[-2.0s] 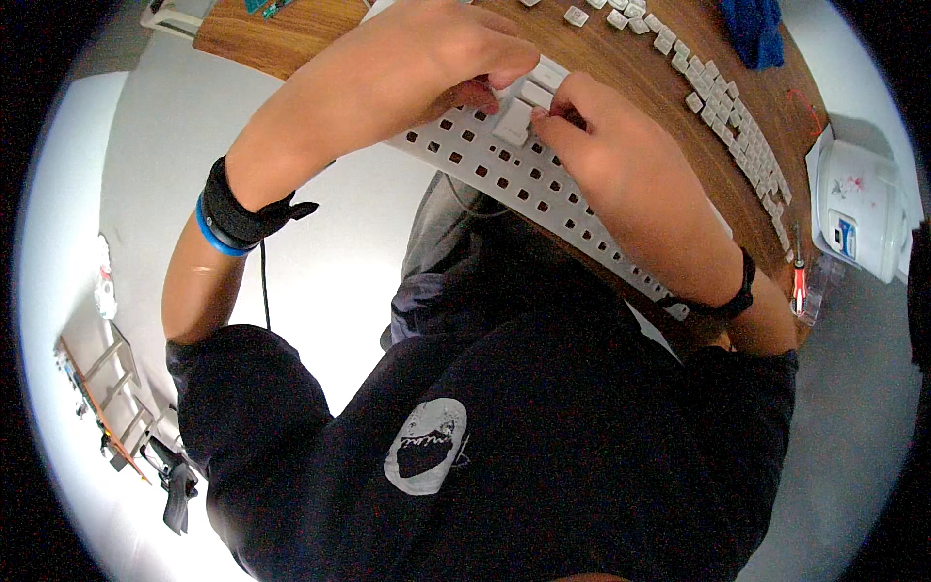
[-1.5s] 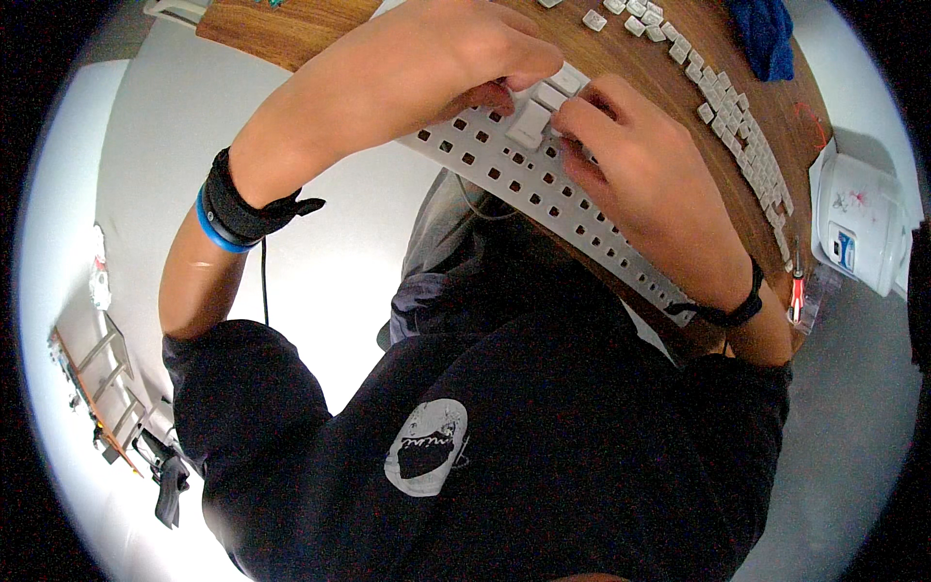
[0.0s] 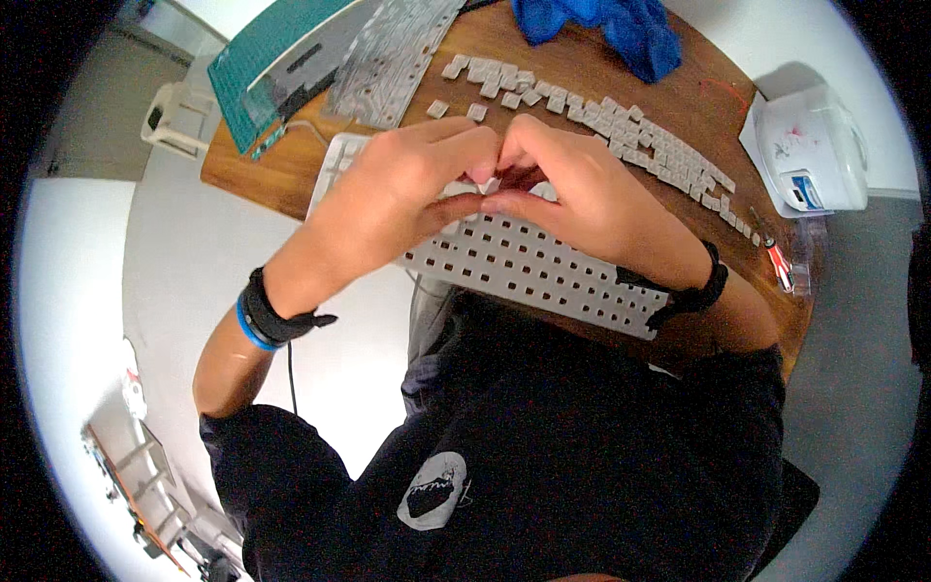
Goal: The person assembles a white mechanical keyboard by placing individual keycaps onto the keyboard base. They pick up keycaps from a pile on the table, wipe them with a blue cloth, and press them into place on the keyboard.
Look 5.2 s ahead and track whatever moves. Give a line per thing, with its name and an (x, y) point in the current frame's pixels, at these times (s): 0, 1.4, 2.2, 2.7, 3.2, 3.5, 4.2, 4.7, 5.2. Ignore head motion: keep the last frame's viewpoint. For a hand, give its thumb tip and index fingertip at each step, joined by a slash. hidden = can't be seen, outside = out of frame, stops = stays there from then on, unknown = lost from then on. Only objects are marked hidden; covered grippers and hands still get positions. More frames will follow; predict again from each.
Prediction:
white keycap: (487, 185) (621, 49) hidden hidden hidden (548, 22) hidden hidden (566, 27)
blue cloth: (608, 20) (608, 20) outside outside outside outside outside outside outside
left hand: (481, 204)/(474, 173) (544, 29)/(547, 25) (500, 41)/(518, 28) (518, 32)/(512, 31) (520, 31)/(519, 30) (518, 31)/(515, 30) (517, 32)/(514, 30) (516, 32)/(512, 26) (531, 16)/(531, 9)
right hand: (496, 206)/(499, 168) (617, 56)/(615, 48) (548, 41)/(543, 32) (551, 42)/(541, 36) (556, 46)/(542, 37) (543, 28)/(547, 16) (551, 35)/(550, 27) (550, 18)/(552, 11) (571, 35)/(572, 25)

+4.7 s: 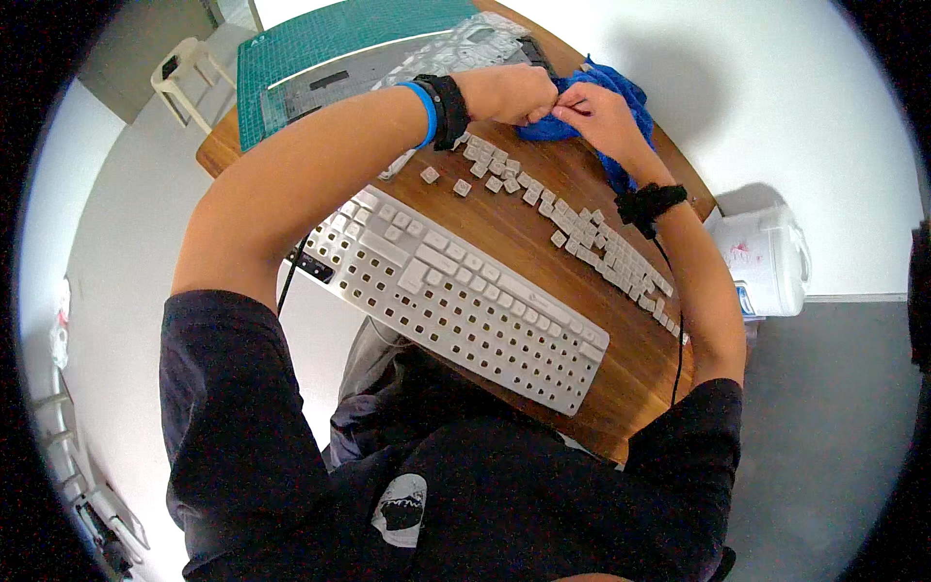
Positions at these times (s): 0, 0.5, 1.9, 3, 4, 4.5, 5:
white keycap: hidden (565, 124) (505, 239) (452, 286) (460, 282) stops
blue cloth: (602, 93) (599, 106) (583, 121) stops
left hand: (521, 119)/(520, 112) (540, 110)/(543, 104) (402, 225)/(414, 214) (394, 248)/(401, 234) stops
right hand: (555, 114)/(558, 108) (566, 132)/(570, 123) (513, 245)/(497, 228) (465, 301)/(451, 280) (471, 305)/(454, 290) (468, 294)/(463, 271) (469, 294)/(465, 274)

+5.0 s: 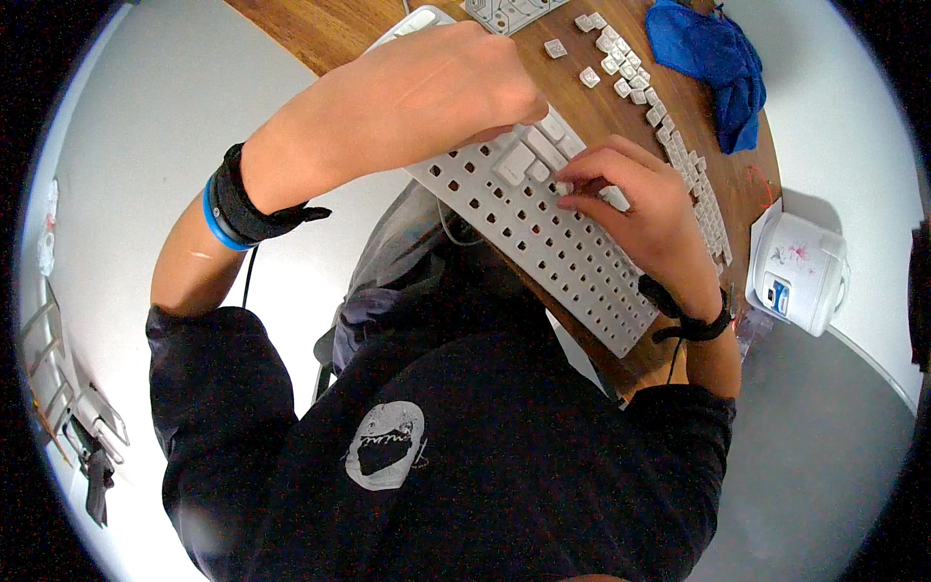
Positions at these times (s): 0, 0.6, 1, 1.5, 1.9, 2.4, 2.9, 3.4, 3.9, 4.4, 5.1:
white keycap: (563, 188) (550, 184) (555, 183) (547, 187) (545, 187) (549, 183) (576, 160) (583, 173) (566, 196) stops
left hand: (492, 120)/(503, 111) (490, 119)/(507, 107) (500, 123)/(516, 112) (495, 112)/(507, 108) (498, 118)/(508, 109) (499, 114)/(499, 105) (553, 167)/(579, 136) (526, 172)/(549, 150) (532, 179)/(540, 166) (536, 182)/(551, 162) (537, 181)/(547, 158)
right hand: (566, 202)/(570, 177) (557, 205)/(565, 183) (561, 207)/(567, 181) (568, 210)/(565, 192) (570, 204)/(565, 193) (568, 185)/(563, 173) (578, 180)/(583, 141) (588, 194)/(594, 163) (573, 218)/(580, 187) (568, 221)/(577, 192) (572, 213)/(582, 193)

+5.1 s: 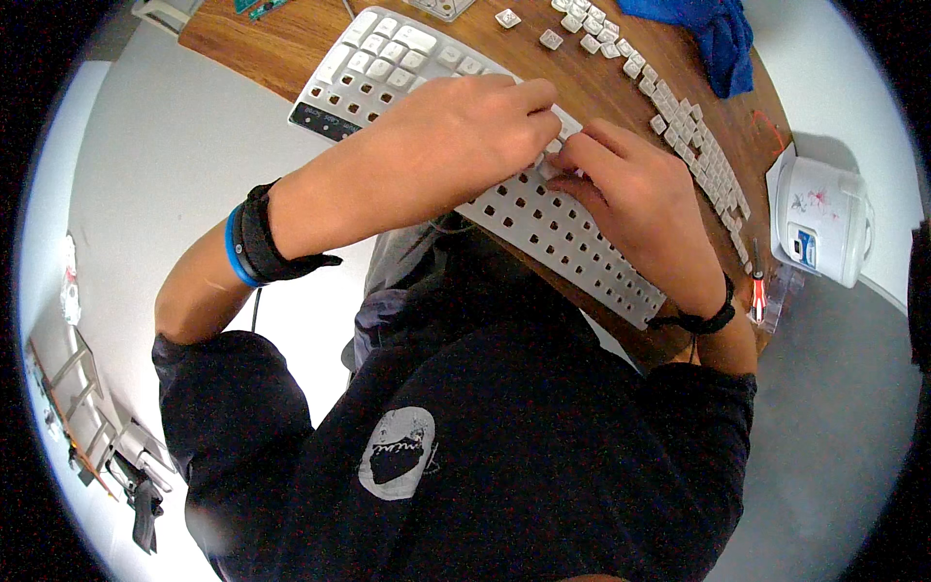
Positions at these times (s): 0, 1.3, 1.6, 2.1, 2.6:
white keycap: (550, 170) (576, 166) (571, 169) (553, 168) (546, 147)
right hand: (562, 183)/(567, 160) (580, 184)/(572, 154) (577, 185)/(573, 156) (570, 193)/(566, 172) (566, 198)/(552, 176)

